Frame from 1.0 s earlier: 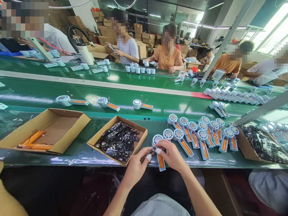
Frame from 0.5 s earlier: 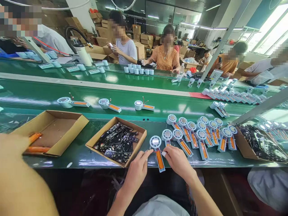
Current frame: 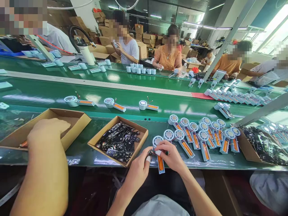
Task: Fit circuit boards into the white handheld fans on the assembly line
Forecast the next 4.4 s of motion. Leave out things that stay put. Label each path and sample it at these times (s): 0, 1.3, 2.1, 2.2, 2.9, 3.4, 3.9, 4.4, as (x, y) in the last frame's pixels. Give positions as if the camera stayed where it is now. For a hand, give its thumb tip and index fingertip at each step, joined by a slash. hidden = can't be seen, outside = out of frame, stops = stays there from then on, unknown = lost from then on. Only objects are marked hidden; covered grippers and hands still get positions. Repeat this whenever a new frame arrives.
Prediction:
black circuit board: (149, 154) (148, 159) (168, 170) (172, 176) (165, 164) (169, 167) (171, 162) (162, 158)
left hand: (147, 158)/(154, 149) (150, 157)/(156, 153) (163, 157)/(162, 152) (161, 155)/(160, 149) (157, 151)/(155, 145) (161, 157)/(159, 149) (159, 150)/(159, 148) (158, 151)/(155, 145)
right hand: (158, 150)/(154, 151) (156, 152)/(153, 153) (158, 164)/(157, 162) (160, 160)/(160, 156) (163, 163)/(164, 166) (162, 154)/(166, 169) (166, 163)/(164, 151) (162, 164)/(159, 147)

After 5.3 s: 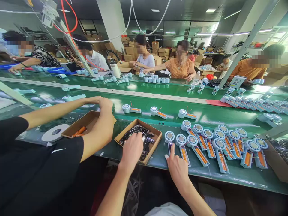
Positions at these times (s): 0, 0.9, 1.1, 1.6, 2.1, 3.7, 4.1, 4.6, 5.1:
white handheld fan with orange battery: (171, 145) (172, 139) stops
black circuit board: (171, 148) (162, 147) stops
white handheld fan with orange battery: (183, 149) (183, 149) (184, 152) (180, 159) (180, 159) (180, 157) (181, 158) (180, 158) (178, 157)
black circuit board: hidden (164, 155) (175, 151) (169, 162) (168, 156) (168, 159) (172, 160) (171, 159) (168, 158)
left hand: (143, 141)/(146, 141) (168, 154)/(166, 146) (177, 158)/(172, 144) (171, 162)/(173, 163) (178, 156)/(175, 160) (173, 158)/(172, 165) (174, 161)/(174, 168) (173, 161)/(171, 168) (169, 159)/(171, 155)
right hand: (170, 156)/(172, 145) (187, 151)/(182, 151) (185, 152)/(181, 155) (184, 160)/(176, 158) (179, 160)/(174, 157) (179, 159)/(175, 159) (179, 158)/(175, 161) (181, 159)/(173, 156) (190, 155)/(186, 151)

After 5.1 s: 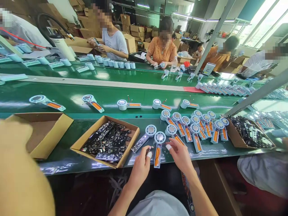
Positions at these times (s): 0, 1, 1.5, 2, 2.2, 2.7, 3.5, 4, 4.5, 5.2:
black circuit board: (148, 152) (149, 151) (149, 155) (148, 154) (145, 153) (146, 152) (147, 159) (150, 157) (147, 157) (171, 164)
left hand: (149, 153)/(152, 148) (150, 152)/(152, 147) (150, 155)/(155, 148) (151, 153)/(156, 147) (145, 154)/(149, 145) (143, 159)/(156, 149) (148, 157)/(154, 151) (149, 158)/(156, 151) (151, 155)/(157, 152) (166, 159)/(164, 153)
right hand: (170, 145)/(167, 141) (159, 148)/(155, 149) (157, 149)/(155, 152) (159, 149)/(155, 149) (167, 149)/(163, 143) (162, 150)/(158, 152) (159, 151)/(154, 152) (158, 151)/(154, 152) (159, 150)/(153, 150) (163, 152)/(162, 155)

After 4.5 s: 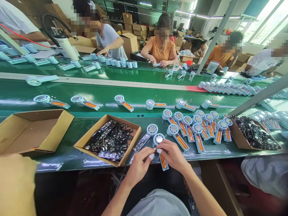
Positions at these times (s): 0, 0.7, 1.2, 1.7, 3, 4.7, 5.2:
white handheld fan with orange battery: (162, 151) (162, 152) (158, 151) hidden (163, 144) (193, 96) (193, 96)
black circuit board: (148, 157) (172, 163) (174, 150) (165, 163) (164, 150) (194, 100) (194, 100)
white handheld fan with orange battery: (124, 103) (124, 103) (124, 103) (124, 103) (124, 103) (124, 103) (143, 96)
white handheld fan with orange battery: (156, 105) (156, 105) (156, 105) (156, 105) (156, 105) (179, 105) (153, 99)
left hand: (152, 154)/(158, 151) (167, 159)/(165, 152) (158, 150)/(159, 147) unknown
right hand: (160, 149)/(154, 150) (164, 152)/(163, 154) (168, 149)/(168, 145) (157, 164)/(165, 174) (167, 161)/(165, 142) (178, 110)/(177, 109) (146, 104)/(148, 102)

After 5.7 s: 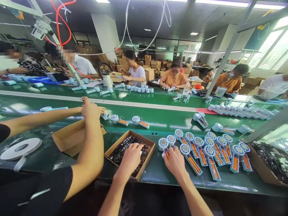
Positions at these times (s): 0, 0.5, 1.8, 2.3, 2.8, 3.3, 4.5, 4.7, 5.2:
white handheld fan with orange battery: (166, 151) (170, 162) (166, 162) stops
left hand: (139, 153)/(145, 148) (141, 152)/(145, 150) (161, 168)/(162, 167) (161, 166)/(162, 171) (160, 172)/(161, 179) (158, 172)/(160, 179) (159, 165)/(161, 172) (159, 168)/(159, 164) (158, 171)/(162, 165)
right hand: (166, 155)/(168, 154) (177, 172)/(171, 164) (167, 169)/(161, 164) (166, 167)/(161, 168) (167, 167)/(163, 170) (166, 167)/(160, 167) (164, 167)/(159, 167) (166, 165)/(161, 165) (165, 166)/(165, 170)

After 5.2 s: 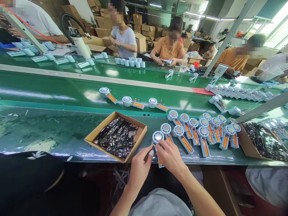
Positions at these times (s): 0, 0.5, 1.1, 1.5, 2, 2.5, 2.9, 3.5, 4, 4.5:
black circuit board: (148, 154) (147, 154) (148, 151) (149, 153) (149, 149) (150, 151) (147, 155) (165, 162) (172, 154) (161, 163)
left hand: (150, 154)/(155, 147) (150, 153)/(154, 147) (152, 151)/(155, 148) (148, 154)/(156, 145) (148, 153)/(152, 144) (150, 155)/(155, 147) (150, 152)/(157, 148) (155, 151)/(156, 147) (160, 149)/(158, 145) (155, 148)/(155, 145)
right hand: (158, 148)/(158, 152) (158, 149)/(156, 152) (159, 148)/(154, 148) (161, 150)/(156, 151) (161, 145)/(154, 144) (158, 148)/(153, 149) (158, 147)/(152, 148) (159, 148)/(158, 150) (165, 150)/(166, 143) (155, 168)/(160, 172)

